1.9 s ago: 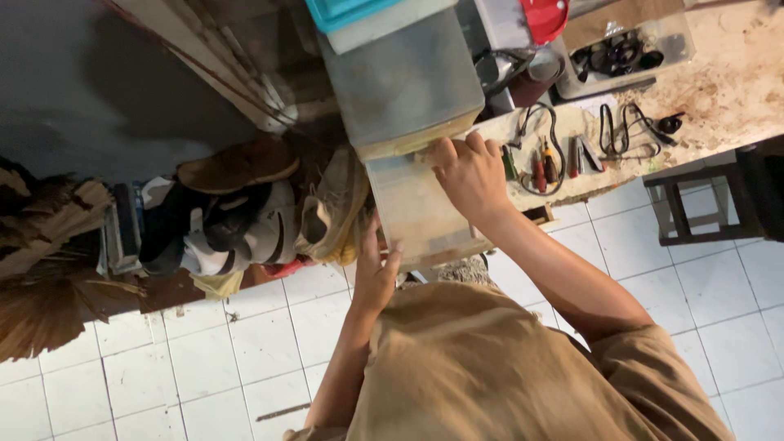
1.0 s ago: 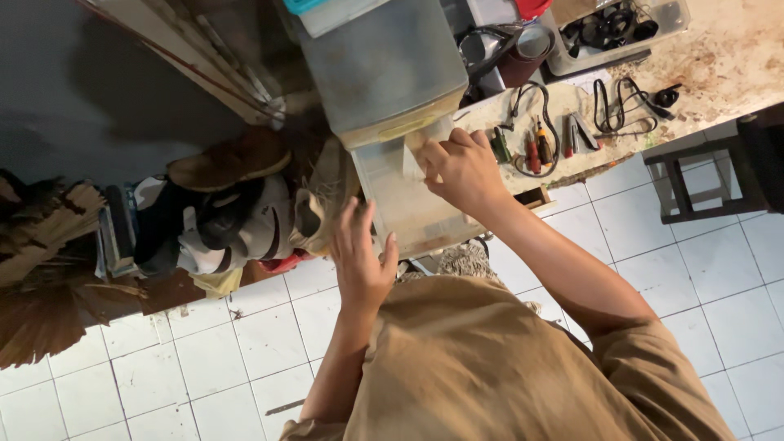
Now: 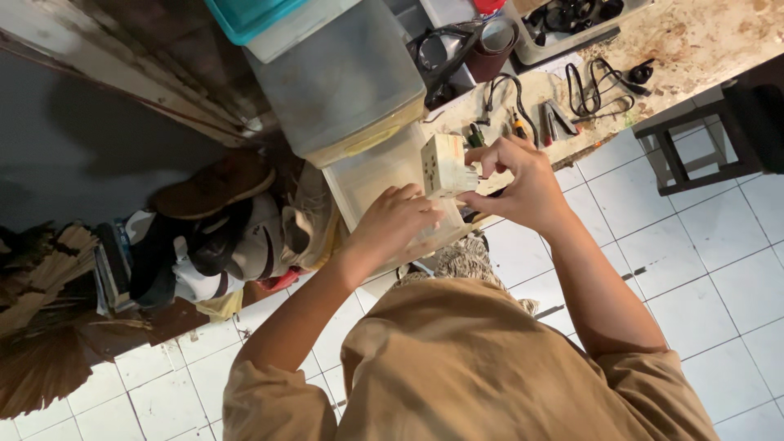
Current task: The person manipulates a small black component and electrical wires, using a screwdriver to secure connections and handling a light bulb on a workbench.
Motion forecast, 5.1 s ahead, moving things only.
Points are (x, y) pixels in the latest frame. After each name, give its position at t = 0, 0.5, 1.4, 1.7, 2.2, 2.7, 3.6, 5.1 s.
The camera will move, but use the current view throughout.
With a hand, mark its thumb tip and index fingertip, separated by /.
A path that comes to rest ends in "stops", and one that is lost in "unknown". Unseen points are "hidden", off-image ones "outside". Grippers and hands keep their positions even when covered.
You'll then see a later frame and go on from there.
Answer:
cream plug adapter: (445, 165) (445, 175) (566, 128) (608, 82) (619, 55) (591, 14) (574, 29) (579, 41)
black USB cable: (594, 91) (594, 91) (594, 91) (594, 91) (594, 91) (594, 91) (594, 91) outside
left hand: (428, 234)/(436, 221) (418, 216)/(421, 214) (602, 102)/(608, 79) (612, 67)/(614, 55) (591, 77)/(585, 69) (582, 35)/(576, 24) (579, 39)/(567, 33) outside
right hand: (466, 196)/(493, 174) (468, 204)/(494, 187) (624, 118)/(650, 97) (657, 79)/(680, 61) (649, 54)/(665, 37) (621, 13)/outside (611, 19)/(618, 9) outside

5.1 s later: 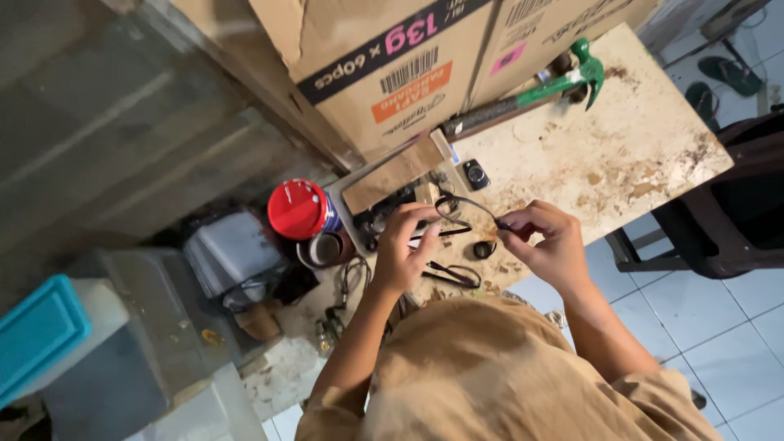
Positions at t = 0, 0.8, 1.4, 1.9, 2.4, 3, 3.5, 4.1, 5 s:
black USB cable: (451, 230) (490, 202) (506, 194) (486, 173) (450, 227) (457, 262) (478, 227) (523, 170) (550, 128)
left hand: (432, 227)/(432, 214) (478, 217)/(488, 202) (518, 223)/(521, 209) (475, 187)/(492, 177) (445, 231)/(454, 230) (456, 269)/(467, 257) (491, 235)/(479, 213) (529, 173)/(526, 160) (546, 124)/(558, 112)
right hand: (503, 233)/(503, 224) (549, 155)/(546, 143) (525, 176)/(520, 147) (498, 194)/(491, 183) (481, 221)/(477, 216) (490, 244)/(482, 241) (505, 211)/(494, 214) (548, 170)/(541, 170) (582, 149)/(572, 137)

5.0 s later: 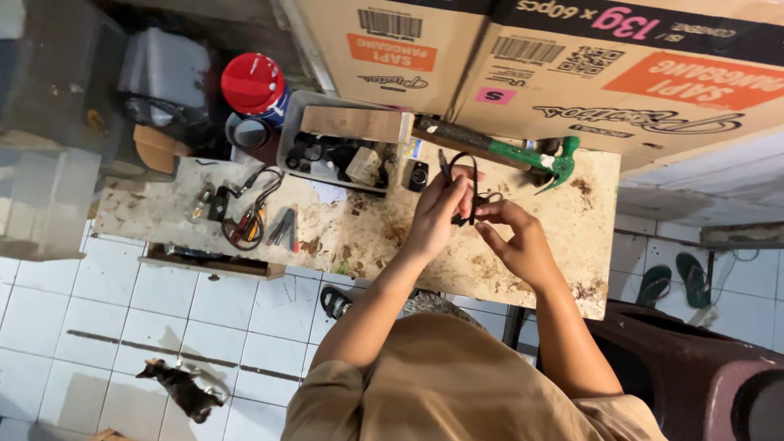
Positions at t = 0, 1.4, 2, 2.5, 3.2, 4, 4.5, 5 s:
black USB cable: (461, 186) (458, 189) (513, 250) (500, 251) (518, 267) (498, 259) (491, 268) (471, 282)
left hand: (460, 180)/(480, 181) (476, 186)/(483, 185) (514, 266)/(516, 261) (505, 245)/(509, 252) (527, 261)/(528, 253) (521, 266)/(509, 272) (512, 285)/(489, 278) (476, 307)/(475, 304)
right hand: (480, 226)/(481, 211) (515, 273)/(523, 267) (553, 265)/(564, 262) (514, 266)/(527, 257) (543, 255)/(531, 248) (553, 268)/(553, 255) (513, 287)/(507, 285) (467, 274)/(471, 257)

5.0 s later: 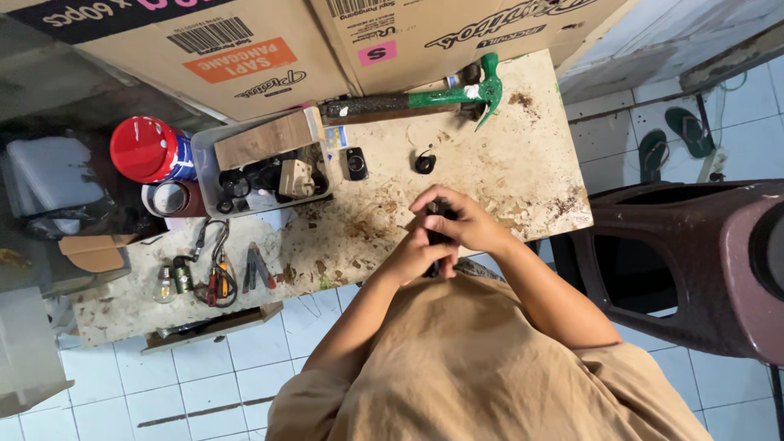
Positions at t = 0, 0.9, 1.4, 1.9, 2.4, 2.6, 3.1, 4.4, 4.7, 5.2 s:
black USB cable: (435, 228) (376, 206) (392, 189) (391, 196) (359, 186) (357, 184) (328, 205) (224, 259) (228, 251) (234, 265)
black cable tie strap: (425, 163) (432, 167) (423, 194) (434, 176) (420, 172) (436, 188) (366, 197) (166, 288) (208, 287) (188, 292)
left hand: (453, 247)/(451, 245) (398, 207)/(403, 221) (426, 190)/(424, 177) (422, 197)/(416, 202) (386, 178)/(384, 179) (379, 177)/(386, 187) (351, 205)/(351, 213) (254, 276)/(264, 275) (239, 273)/(250, 266) (208, 302)/(228, 281)
right hand: (423, 223)/(419, 205) (437, 167)/(439, 157) (429, 192)/(429, 186) (443, 147)/(443, 156) (440, 161)/(434, 147) (431, 167)/(426, 159) (375, 199)/(373, 192) (205, 249)/(196, 253) (228, 288)/(234, 284) (238, 279)/(249, 275)

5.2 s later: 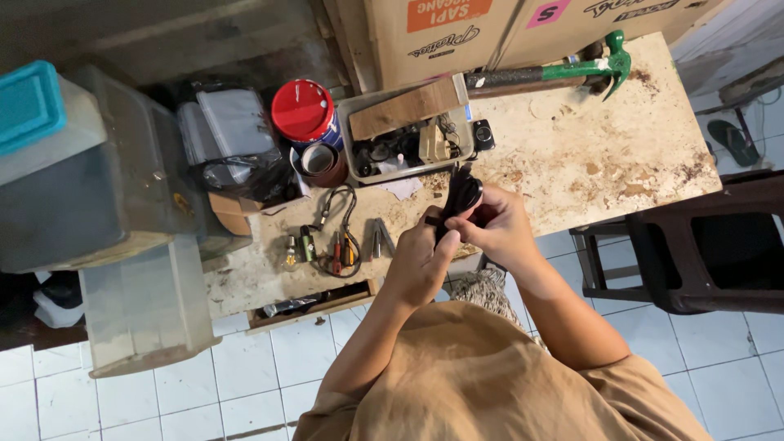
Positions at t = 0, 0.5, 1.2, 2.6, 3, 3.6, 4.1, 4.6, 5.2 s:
black USB cable: (457, 203) (450, 221) (448, 209) (445, 208) (436, 206) (440, 224) (436, 207) (433, 221) (437, 219)
left hand: (451, 233)/(456, 217) (421, 222)/(446, 240) (438, 222)/(439, 209) (429, 217)/(436, 202) (433, 222)/(439, 202) (430, 238)/(434, 181) (428, 223)/(429, 209) (422, 228)/(432, 210) (428, 230)/(425, 204)
right hand: (450, 223)/(460, 218) (453, 229)/(455, 195) (458, 220)/(453, 211) (439, 229)/(440, 224) (440, 215)/(447, 217) (450, 237)/(437, 238) (436, 225)/(439, 214) (437, 225)/(436, 224) (439, 225)/(433, 224)

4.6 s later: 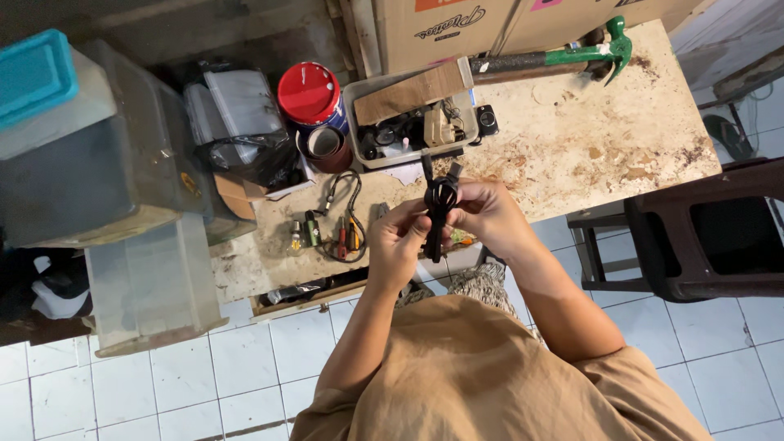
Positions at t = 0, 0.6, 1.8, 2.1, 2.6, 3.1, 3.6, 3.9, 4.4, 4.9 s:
black USB cable: (439, 212) (441, 210) (361, 244) (267, 277) (184, 291) (198, 263) (232, 235) (235, 231) (238, 232) (231, 239)
black cable tie strap: (437, 219) (439, 218) (364, 253) (266, 284) (181, 300) (194, 273) (228, 236) stops
left hand: (428, 218)/(438, 201) (434, 220)/(430, 196) (365, 261)/(365, 258) (262, 293)/(265, 293) (190, 313)/(195, 299) (214, 296)/(212, 266) (232, 259)/(228, 227) (240, 246)/(228, 218) (239, 251)/(230, 221) (204, 330)/(217, 306)
right hand: (442, 216)/(441, 215) (444, 217)/(438, 216) (378, 252)/(382, 249) (298, 293)/(288, 275) (202, 348)/(190, 312) (193, 315)/(187, 294) (209, 301)/(203, 269) (214, 301)/(209, 271) (206, 307)/(202, 274) (249, 301)/(242, 274)

